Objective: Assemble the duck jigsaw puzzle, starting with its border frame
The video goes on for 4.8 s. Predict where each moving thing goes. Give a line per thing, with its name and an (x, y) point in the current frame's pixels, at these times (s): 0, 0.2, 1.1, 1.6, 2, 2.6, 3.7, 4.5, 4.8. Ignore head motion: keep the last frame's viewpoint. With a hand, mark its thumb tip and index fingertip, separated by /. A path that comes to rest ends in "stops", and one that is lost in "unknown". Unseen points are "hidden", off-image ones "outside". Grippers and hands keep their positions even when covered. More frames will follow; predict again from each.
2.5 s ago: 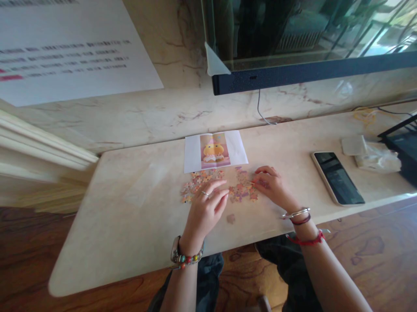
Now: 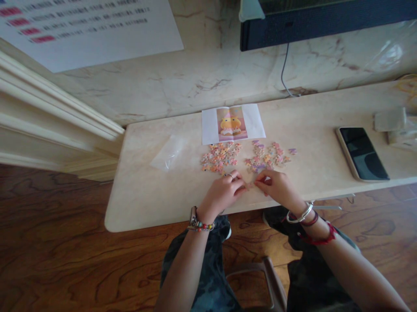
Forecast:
left hand: (244, 190)/(245, 188) (245, 190)/(244, 189) (249, 185)/(248, 184) (252, 185)/(256, 188) (250, 174)/(251, 175) (244, 166)/(247, 165) (240, 165)/(244, 162) stops
right hand: (256, 183)/(259, 186) (256, 183)/(259, 186) (290, 152)/(289, 154) (294, 153)/(291, 152) (294, 152)/(290, 151) (287, 151)/(282, 148) (292, 149)/(287, 148) stops

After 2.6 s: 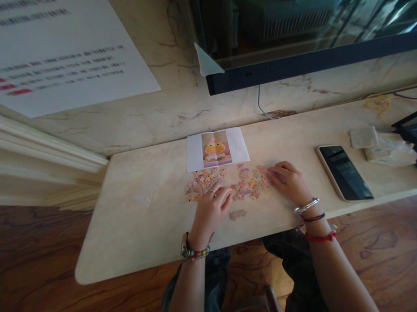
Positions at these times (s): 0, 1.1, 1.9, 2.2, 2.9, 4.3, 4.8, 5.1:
pink and orange puzzle piece: hidden hidden hidden hidden hidden hidden (271, 185) (263, 195)
left hand: (229, 197)/(232, 194) (225, 194)/(229, 191) (224, 193)/(228, 189) (225, 192)/(229, 189) (223, 191)/(227, 188) (226, 194)/(231, 190) (223, 195)/(227, 192) (232, 211)/(236, 208)
right hand: (272, 176)/(267, 172) (275, 174)/(271, 172) (276, 173)/(272, 172) (275, 173)/(272, 173) (274, 179)/(270, 176) (282, 176)/(278, 175) (273, 186)/(274, 182) (271, 198)/(264, 196)

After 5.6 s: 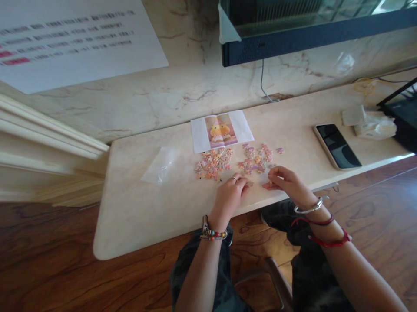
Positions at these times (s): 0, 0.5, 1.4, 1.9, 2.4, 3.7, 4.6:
pink and orange puzzle piece: (267, 185) (259, 185) (252, 185) stops
mauve puzzle edge piece: hidden hidden hidden hidden (275, 166) (261, 181) (263, 182)
left hand: (247, 188)/(249, 185) (247, 189)/(249, 187) (246, 188)/(249, 189) (247, 187)/(249, 185) (242, 172)/(243, 173) (253, 185)/(255, 185) (254, 184)/(258, 182)
right hand: (267, 176)/(270, 178) (261, 183)/(260, 184) (257, 182)/(256, 186) (279, 152)/(276, 153) (277, 168)/(277, 169) (263, 183)/(262, 186) (272, 187)/(262, 186)

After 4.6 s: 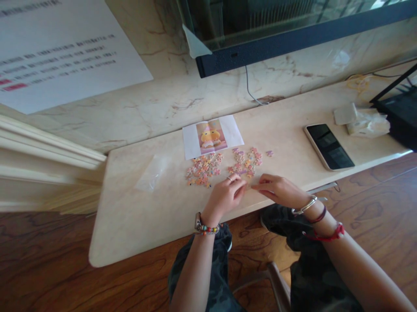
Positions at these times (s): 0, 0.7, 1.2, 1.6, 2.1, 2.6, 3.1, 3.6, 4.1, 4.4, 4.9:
left hand: (242, 189)/(247, 187) (227, 178)/(230, 176) (225, 178)/(228, 174) (233, 190)/(231, 180) (220, 192)/(225, 187) (219, 186)/(224, 179) (222, 182)/(226, 176) (227, 177)/(232, 173) (226, 168)/(229, 164) (225, 168)/(228, 165) (230, 173)/(232, 170)
right hand: (260, 191)/(251, 191) (268, 164)/(264, 160) (268, 162)/(264, 160) (270, 162)/(265, 161) (270, 162)/(264, 160) (268, 162)/(262, 159) (266, 160)/(261, 159) (260, 156)/(256, 156) (263, 148)/(259, 150) (262, 154)/(258, 154) (261, 165)/(254, 162)

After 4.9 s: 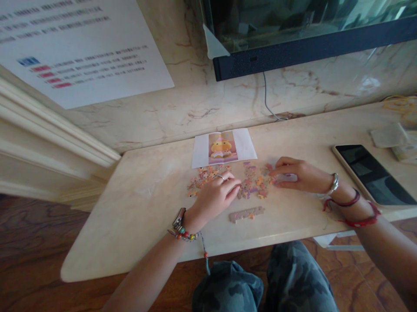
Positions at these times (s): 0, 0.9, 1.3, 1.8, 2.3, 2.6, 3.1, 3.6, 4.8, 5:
green and pink puzzle piece: hidden hidden hidden (266, 179) (255, 188) (260, 187) (270, 206) (271, 206) (277, 201) (277, 201)
left hand: (238, 189)/(241, 187) (239, 189)/(243, 187) (243, 189)/(246, 186) (243, 191)/(246, 187) (251, 195)/(252, 197) (253, 201)/(253, 201) (253, 195)/(254, 194) (253, 199)/(259, 199) (253, 198)/(256, 199) (253, 206)/(259, 206)
right hand: (278, 185)/(270, 180) (268, 184)/(263, 182) (267, 182)/(267, 183) (268, 181)/(268, 186) (259, 186)/(261, 192) (263, 182)/(265, 187) (277, 208)/(274, 213) (273, 204)/(273, 210) (283, 190)/(281, 192) (286, 193)/(280, 190)

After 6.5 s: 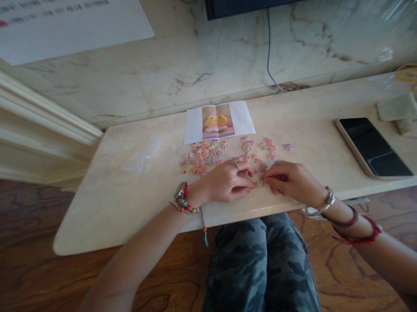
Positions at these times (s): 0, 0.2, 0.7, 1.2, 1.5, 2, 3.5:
orange puzzle piece: hidden hidden (268, 171) (284, 167) (285, 170) (282, 175) (281, 169)
left hand: (248, 188)/(258, 189) (249, 190)/(257, 189) (250, 186)/(257, 187) (249, 185)/(256, 181) (245, 181)/(254, 183) (245, 185)/(254, 184) (234, 164)/(244, 164)
right hand: (266, 181)/(265, 186) (265, 180)/(267, 185) (270, 175)/(267, 175) (288, 168)/(284, 168) (291, 173)/(285, 169) (291, 178)/(286, 177) (289, 148)/(285, 145)

